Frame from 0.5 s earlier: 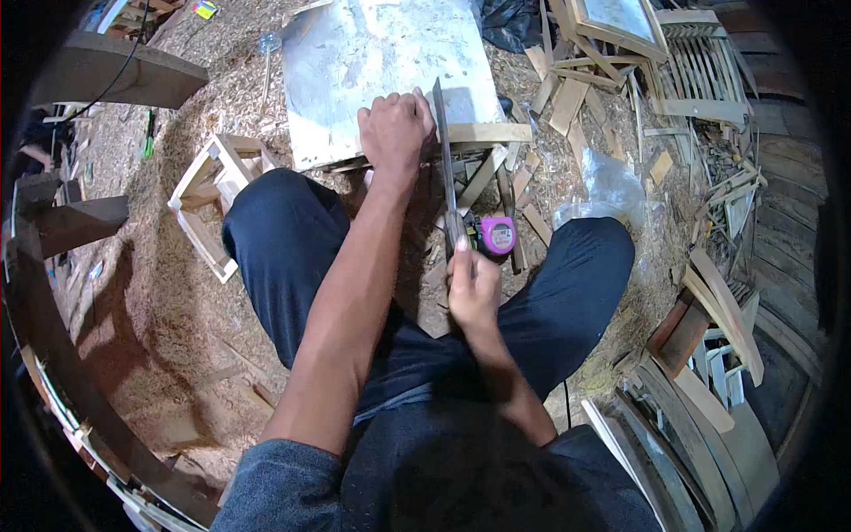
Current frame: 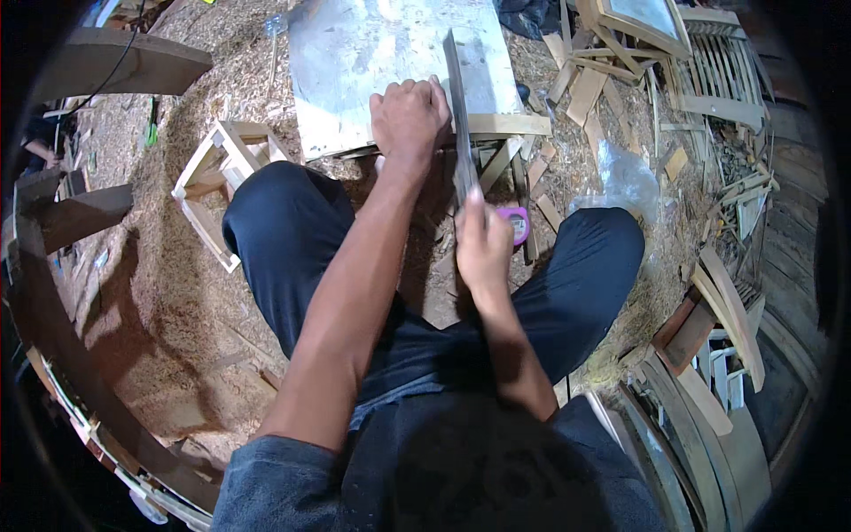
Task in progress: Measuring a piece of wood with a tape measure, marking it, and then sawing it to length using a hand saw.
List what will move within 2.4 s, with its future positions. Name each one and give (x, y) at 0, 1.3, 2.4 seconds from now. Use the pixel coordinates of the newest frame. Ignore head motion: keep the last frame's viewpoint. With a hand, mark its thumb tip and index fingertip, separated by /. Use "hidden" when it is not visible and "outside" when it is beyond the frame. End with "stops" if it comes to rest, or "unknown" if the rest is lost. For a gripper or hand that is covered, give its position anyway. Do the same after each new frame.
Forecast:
hand saw with narrow metal blade: (463, 136) (467, 156) (475, 139)
right hand: (470, 202)/(456, 230) (489, 215)/(476, 249) (481, 201)/(474, 226)

